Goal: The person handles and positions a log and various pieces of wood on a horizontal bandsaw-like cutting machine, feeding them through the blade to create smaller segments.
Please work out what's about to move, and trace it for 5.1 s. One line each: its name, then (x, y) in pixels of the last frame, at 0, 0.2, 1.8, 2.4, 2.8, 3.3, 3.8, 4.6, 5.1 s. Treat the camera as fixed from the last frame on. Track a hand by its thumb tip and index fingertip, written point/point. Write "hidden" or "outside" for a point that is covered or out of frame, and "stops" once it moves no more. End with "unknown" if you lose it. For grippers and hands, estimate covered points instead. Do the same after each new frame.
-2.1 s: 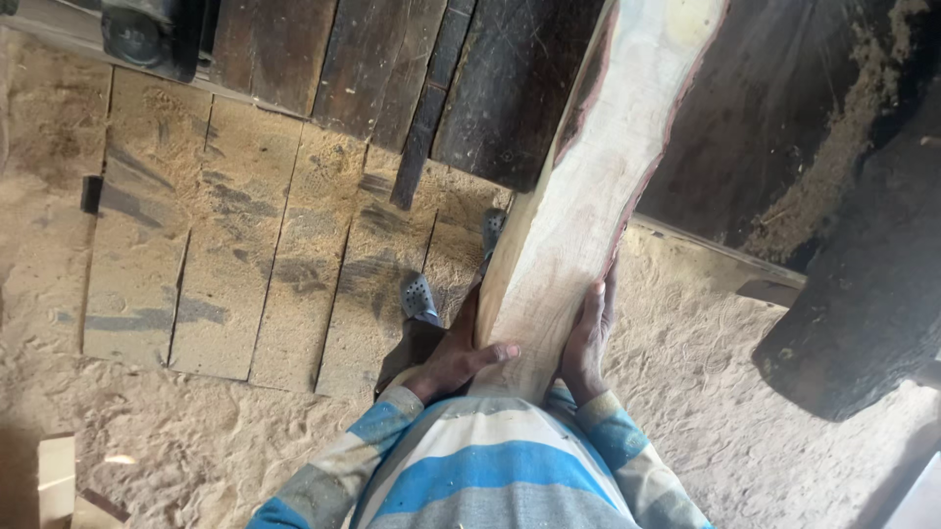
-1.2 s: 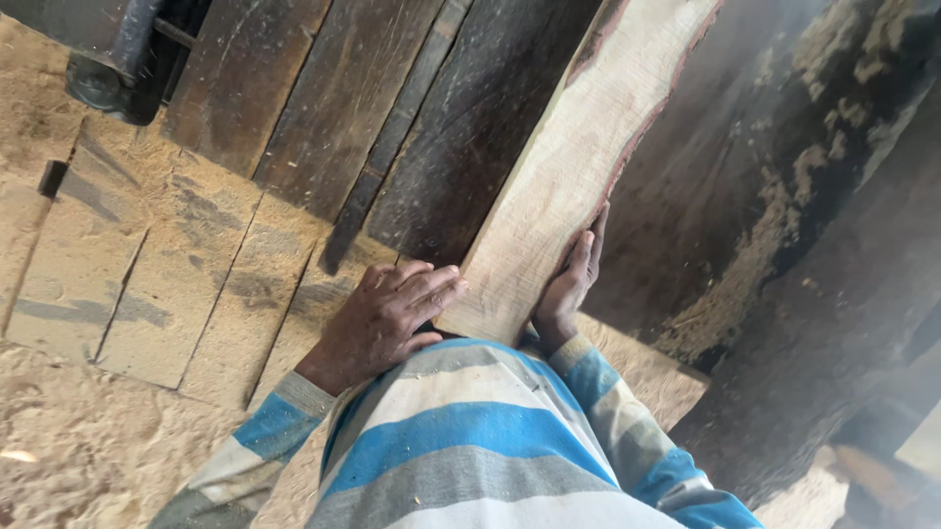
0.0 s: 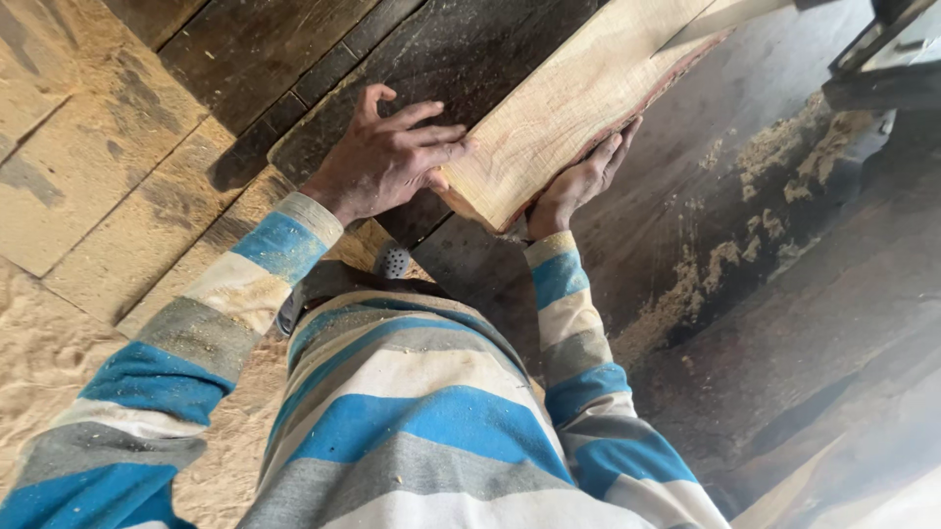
pale sawn timber: (581, 103) (588, 89) (629, 49) hidden hidden hidden hidden hidden hidden
dark squared beam with reddish side: (456, 66) (456, 66) (456, 66) (456, 66) (456, 66) (247, 204) (70, 311) outside outside
bark slab with pale sawn face: hidden hidden hidden (639, 274) (639, 274) (535, 390) (500, 363) (532, 386) (420, 439)
right hand: (622, 138)/(637, 118) (630, 134)/(647, 109) (598, 209)/(612, 183) (439, 332)/(438, 317) (446, 397)/(536, 433) (416, 408)/(498, 426) (292, 279)/(247, 263) (375, 388)/(446, 383) (343, 496)/(397, 461)

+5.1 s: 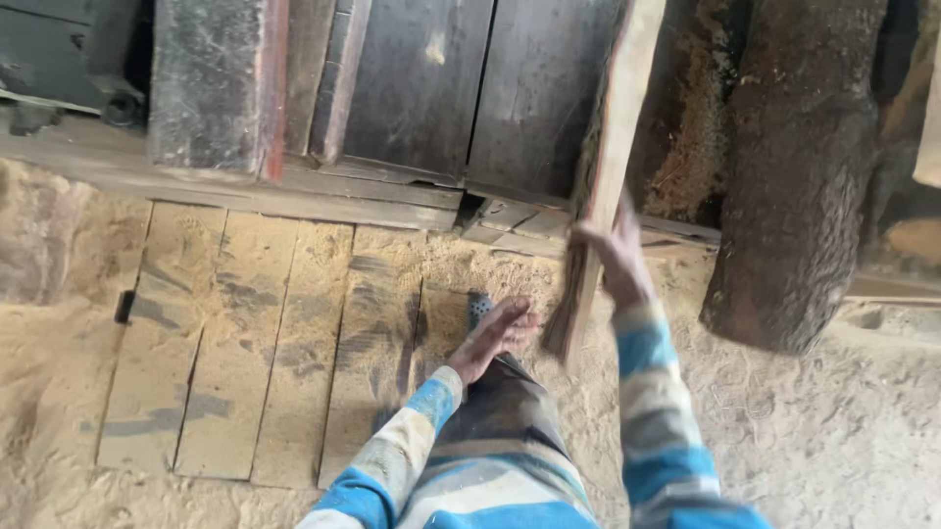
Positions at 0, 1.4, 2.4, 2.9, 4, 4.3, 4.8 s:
bark slab with pale sawn face: (610, 162) (548, 194) (536, 92) (497, 127) outside outside outside
left hand: (519, 306)/(526, 300) (553, 436)/(511, 370) (526, 250)/(502, 216) (473, 326)/(426, 264) (468, 133)/(409, 68) (467, 134)/(413, 43) (462, 131)/(406, 41)
right hand: (586, 235)/(610, 199) (515, 365)/(570, 306) (485, 187)/(551, 122) (435, 249)/(499, 196) (416, 41)/outside (420, 27)/outside (414, 25)/outside

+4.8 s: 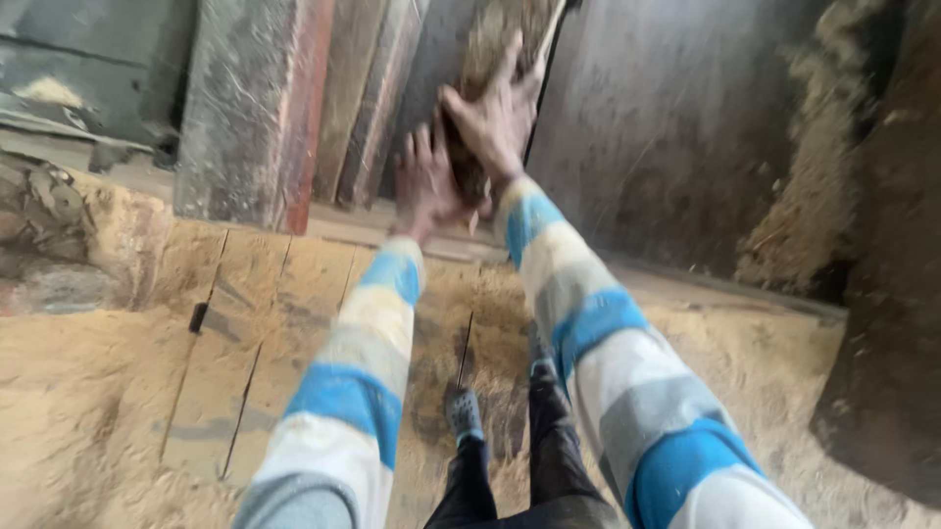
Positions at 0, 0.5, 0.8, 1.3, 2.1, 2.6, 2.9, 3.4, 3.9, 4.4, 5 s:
bark slab with pale sawn face: (507, 51) (577, 174) (596, 133) (629, 43) outside outside (611, 10) (593, 95) (621, 4) outside outside
left hand: (491, 204)/(434, 113) (576, 357)/(523, 312) (600, 315)/(547, 273) (613, 194)/(571, 150) (579, 118)/(569, 93) (592, 117)/(567, 90) (585, 196)/(539, 132) (552, 295)/(515, 232) (574, 154)/(551, 82) (572, 106)/(545, 56) (653, 196)/(647, 159)
right hand: (445, 94)/(528, 30) (576, 351)/(598, 312) (607, 314)/(623, 288) (635, 188)/(642, 161) (631, 56)/(664, 36) outside (608, 108)/(631, 88) (571, 233)/(606, 216) (649, 95)/(653, 67) outside (741, 192)/(735, 182)

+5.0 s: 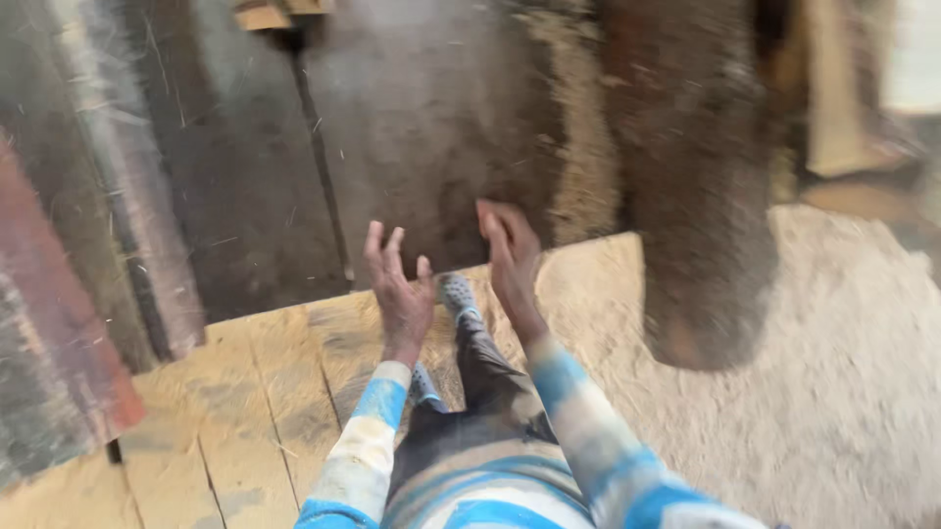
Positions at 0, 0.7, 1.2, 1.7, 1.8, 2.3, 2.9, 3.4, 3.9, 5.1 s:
thin pale stick: hidden outside outside outside (903, 160) (427, 274) (316, 231) (280, 166) (202, 78) hidden
left hand: (423, 260)/(398, 231) (646, 267)/(642, 244) (679, 257)/(663, 240) (714, 272)/(697, 242) (718, 305)/(699, 266) (474, 448)/(438, 406) (359, 394)/(347, 375) (310, 308)/(280, 278) (328, 188)/(262, 160) (476, 517)/(460, 496)
right hand: (490, 221)/(483, 212) (837, 110)/outside outside (926, 190)/(908, 201) (867, 269)/(827, 266) (434, 394)/(466, 358) (326, 344)/(361, 293) (282, 242)/(300, 199) (786, 30)/(829, 1) (506, 478)/(513, 446)

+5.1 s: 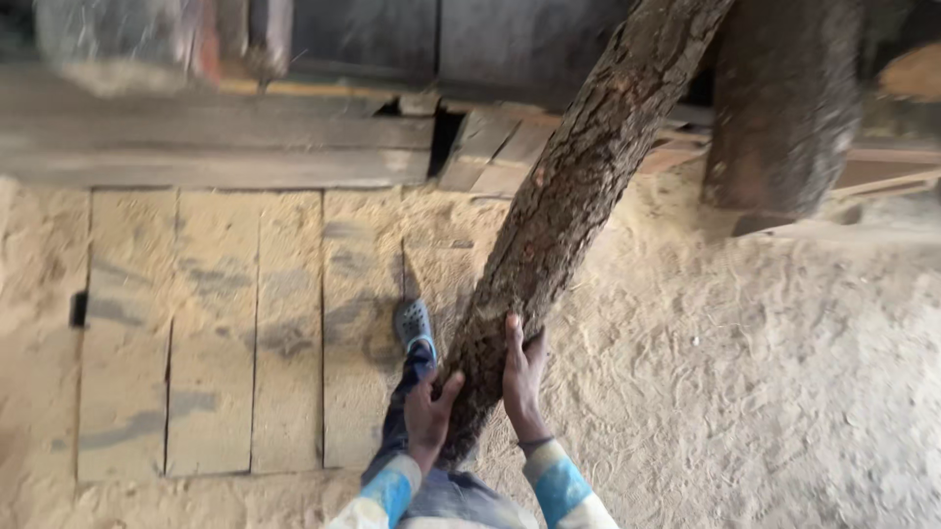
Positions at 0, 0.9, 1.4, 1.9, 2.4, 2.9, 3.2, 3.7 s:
curved rough-barked log: (573, 191) (467, 174) (456, 44) outside outside outside outside outside
left hand: (460, 376)/(444, 368) (497, 338)/(510, 354) (480, 194)/(496, 224) (453, 69)/(453, 116) (473, 109)/(425, 77) (407, 216)/(361, 149) (391, 154)/(351, 78) (386, 102)/(342, 31)
right hand: (514, 318)/(524, 307) (504, 257)/(524, 254) (484, 205)/(515, 153) (470, 80)/(502, 10) outside (373, 140)/(417, 84) (362, 70)/(407, 15) (354, 24)/outside

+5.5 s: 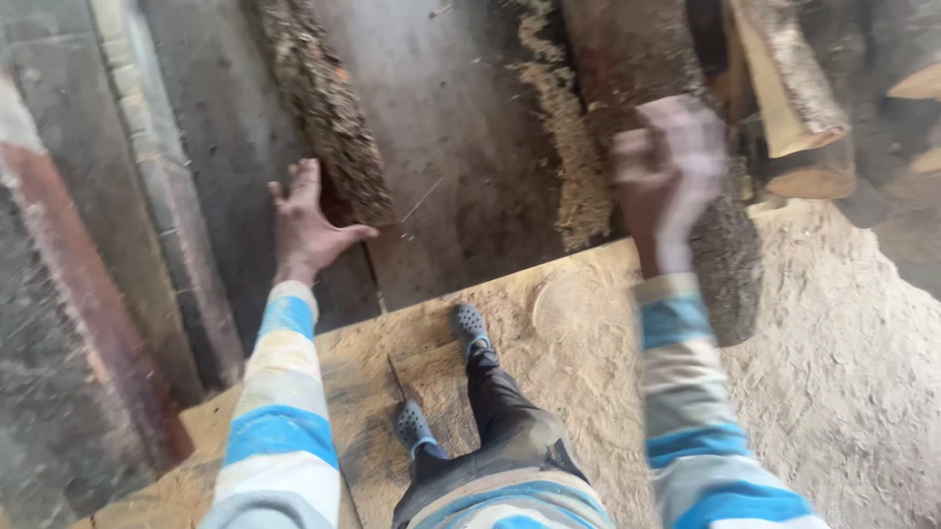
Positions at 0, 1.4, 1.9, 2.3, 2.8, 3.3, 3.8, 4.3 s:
curved rough-barked log: (324, 103) (368, 204) hidden hidden hidden hidden hidden hidden
knobbly brown bark slab: (779, 73) (571, 309) (472, 408) (468, 420) (436, 383) (407, 311) (323, 168) (307, 222)
left hand: (376, 235)/(305, 158) (520, 464)/(506, 445) outside outside outside/(484, 507) (485, 439)/(447, 406) (402, 269)/(362, 275) (391, 381)/(345, 363)
right hand: (644, 132)/(650, 109) (559, 374)/(553, 367) (510, 517)/(528, 509) (518, 513)/(542, 516) (482, 423)/(502, 425) (443, 404)/(460, 351) (356, 224)/(368, 170) (345, 335)/(360, 264)

